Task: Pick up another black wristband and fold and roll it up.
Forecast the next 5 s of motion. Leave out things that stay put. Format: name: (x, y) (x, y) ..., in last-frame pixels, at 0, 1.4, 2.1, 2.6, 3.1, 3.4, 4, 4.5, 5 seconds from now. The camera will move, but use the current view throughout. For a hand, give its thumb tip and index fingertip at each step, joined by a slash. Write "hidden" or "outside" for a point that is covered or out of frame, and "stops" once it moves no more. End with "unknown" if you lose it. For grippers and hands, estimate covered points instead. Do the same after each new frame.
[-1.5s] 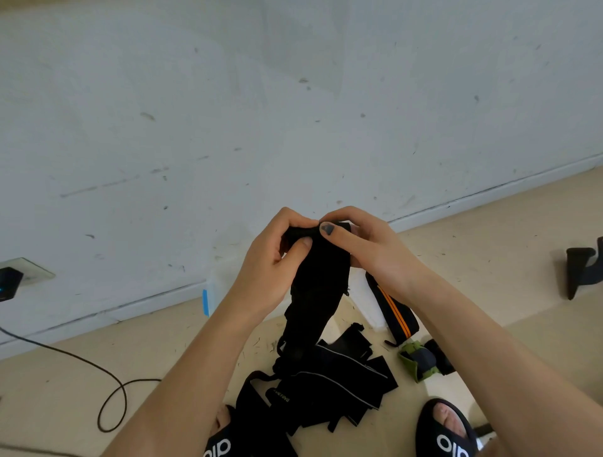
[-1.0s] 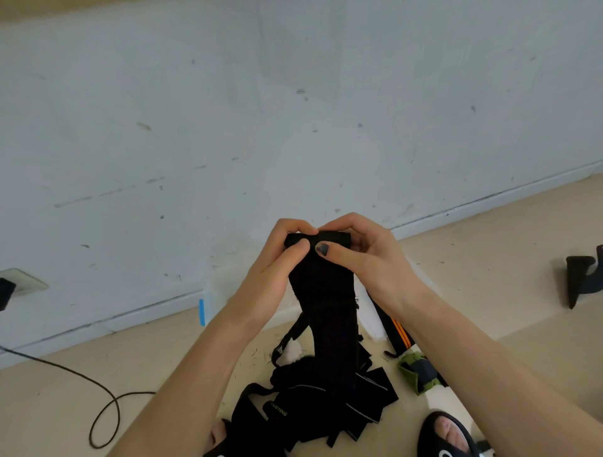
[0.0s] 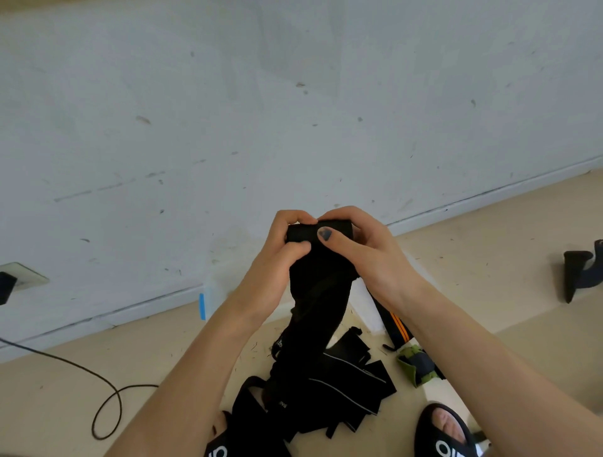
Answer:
black wristband with white logo: (318, 281) (314, 273) (315, 273) (315, 269) (317, 273) (321, 275) (310, 267) (319, 276) (317, 264)
left hand: (306, 241)/(318, 224) (292, 237)/(306, 222) (296, 232)/(302, 222) (302, 235)/(307, 217) (299, 233)/(306, 217) (297, 219)/(310, 219) (294, 226)/(298, 217) (301, 248)/(308, 224) (303, 248)/(306, 218)
right hand: (325, 231)/(318, 224) (321, 232)/(314, 226) (331, 217)/(321, 214) (322, 219)/(314, 227) (319, 219)/(312, 227) (319, 229)/(317, 226) (337, 205)/(329, 205) (316, 221)/(312, 230) (318, 222)/(312, 227)

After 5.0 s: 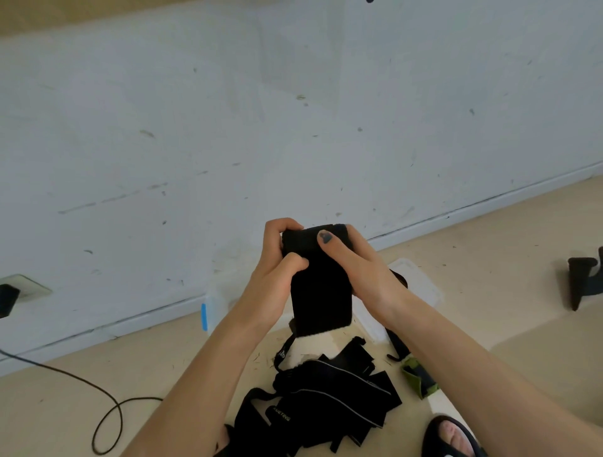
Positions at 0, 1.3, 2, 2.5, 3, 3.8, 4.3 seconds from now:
black wristband with white logo: (319, 275) (315, 281) (317, 286) (318, 291) (298, 261) (313, 271) (327, 281)
left hand: (305, 259)/(307, 230) (303, 248)/(305, 231) (302, 236)/(307, 235) (307, 239)/(310, 232) (289, 237)/(277, 217) (309, 264)/(319, 252) (311, 267)/(329, 268)
right hand: (319, 233)/(314, 238) (317, 237)/(312, 235) (312, 246)/(311, 243) (317, 236)/(313, 240) (309, 297)/(312, 273) (335, 273)/(329, 257) (346, 240)/(343, 259)

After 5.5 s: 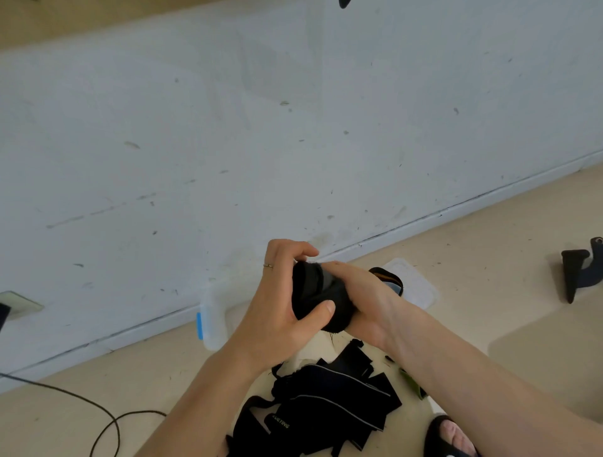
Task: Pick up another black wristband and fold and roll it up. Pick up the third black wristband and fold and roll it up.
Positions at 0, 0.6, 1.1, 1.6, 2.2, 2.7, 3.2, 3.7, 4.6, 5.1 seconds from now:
black wristband with white logo: (320, 294) (359, 300) (399, 321) (415, 338) (496, 379) (484, 400) stops
black strap with grey piping: (339, 395) (339, 395) (339, 395) (339, 395) (339, 395) (339, 395) (309, 392) (308, 391) (292, 363) (236, 386)
left hand: (324, 304)/(317, 255) (369, 317)/(361, 278) (391, 312)/(391, 294) (410, 315)/(389, 298) (344, 399)/(338, 357) (307, 426)/(301, 388) (282, 434)/(275, 405) (287, 381)/(294, 402) (262, 331)/(261, 320) (239, 372)/(229, 350)
right hand: (315, 272)/(300, 278) (363, 253)/(358, 255) (390, 305)/(390, 305) (420, 357)/(426, 348) (483, 394)/(516, 401) (454, 365)/(456, 341) (333, 416)/(340, 373) (312, 404)/(307, 384) (288, 366)/(282, 357) (306, 386)/(294, 369)

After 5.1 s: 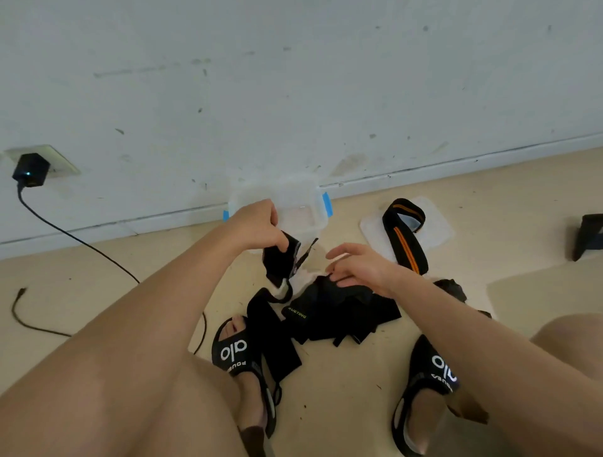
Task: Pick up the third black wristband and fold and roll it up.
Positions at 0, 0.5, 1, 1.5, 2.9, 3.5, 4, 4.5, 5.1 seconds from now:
black strap with grey piping: (281, 259) (264, 270) (260, 275) hidden (250, 288) stops
black XUEYING wristband: (303, 317) (301, 310) (298, 303) (342, 266) (333, 277) (290, 242) (295, 234) (292, 250) (308, 251)
black XUEYING wristband: (347, 306) (347, 306) (347, 306) (347, 306) (347, 306) (333, 305) (331, 300) (326, 298) (363, 252)
left hand: (285, 248)/(276, 229) (276, 251)/(263, 242) (283, 253)/(274, 240) (333, 242)/(324, 247) (325, 210)/(329, 234) (301, 211)/(289, 223) (310, 200)/(294, 214) (313, 215)/(300, 230) (360, 238)/(360, 229)
right hand: (337, 274)/(326, 261) (289, 314)/(311, 299) (299, 307)/(307, 308) (348, 257)/(350, 253) (319, 242)/(309, 232) (345, 311)/(348, 315) (338, 299)/(343, 307) (341, 297)/(341, 290) (372, 215)/(361, 214)

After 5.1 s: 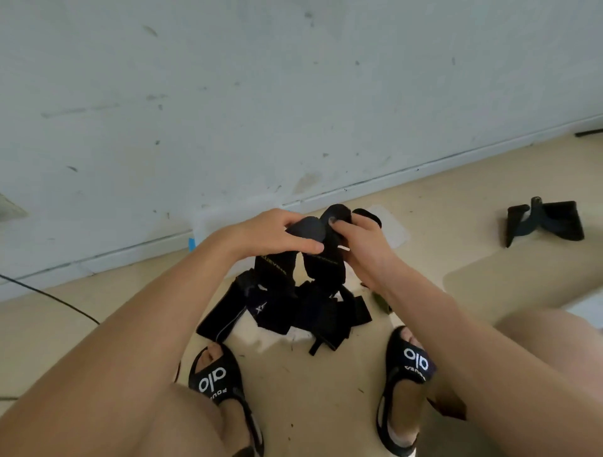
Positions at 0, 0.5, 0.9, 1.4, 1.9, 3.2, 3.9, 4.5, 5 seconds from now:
black XUEYING wristband: (277, 264) (279, 262) (288, 241) (282, 229) (286, 241) (280, 229) (307, 219) stops
black XUEYING wristband: (327, 259) (335, 241) (332, 206) (339, 177) (345, 201) (319, 165) (296, 198) (301, 203) (304, 210)
left hand: (323, 246)/(322, 238) (317, 220)/(313, 220) (311, 193)/(314, 187) (293, 165)/(294, 155) (304, 179)/(304, 173) (269, 156)/(276, 164) (264, 161)/(272, 138) (274, 162)/(284, 157) (284, 159)/(288, 150)
right hand: (332, 224)/(322, 225) (325, 207)/(315, 208) (303, 253)/(321, 257) (323, 299)/(341, 276) (316, 210)/(304, 199) (295, 160)/(291, 189) (307, 171)/(296, 178) (298, 166)/(284, 177) (298, 169)/(290, 187)

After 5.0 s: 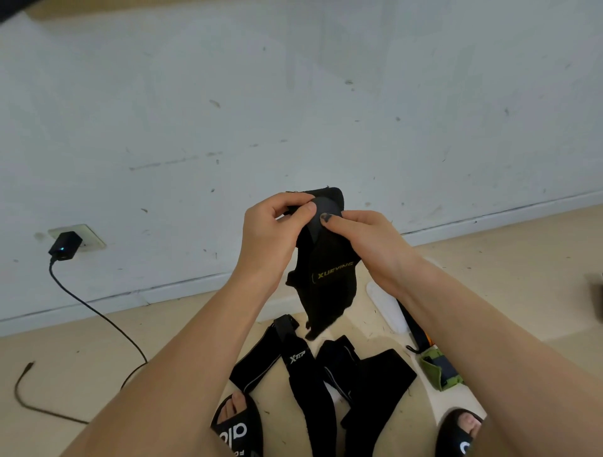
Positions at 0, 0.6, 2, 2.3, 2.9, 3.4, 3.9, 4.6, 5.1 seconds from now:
black XUEYING wristband: (330, 267) (329, 261) (341, 244) (320, 245) (322, 263) (323, 268) (318, 266) (318, 256) (315, 256)
black XUEYING wristband: (303, 253) (302, 251) (323, 230) (315, 256) (332, 265) (327, 273) (321, 271) (321, 262) (319, 264)
left hand: (310, 205)/(314, 197) (308, 202)/(309, 195) (339, 223)/(345, 215) (301, 197)/(320, 202) (325, 237)/(335, 232) (314, 235)/(319, 233) (319, 237)/(289, 209) (304, 229)/(300, 206) (298, 227)/(298, 209)
right hand: (324, 215)/(317, 232) (322, 214)/(334, 241) (361, 175)/(337, 190) (325, 204)/(327, 225) (335, 205)/(324, 220) (321, 236)/(308, 235) (330, 234)/(337, 212) (345, 223)/(326, 215) (339, 238)/(332, 220)

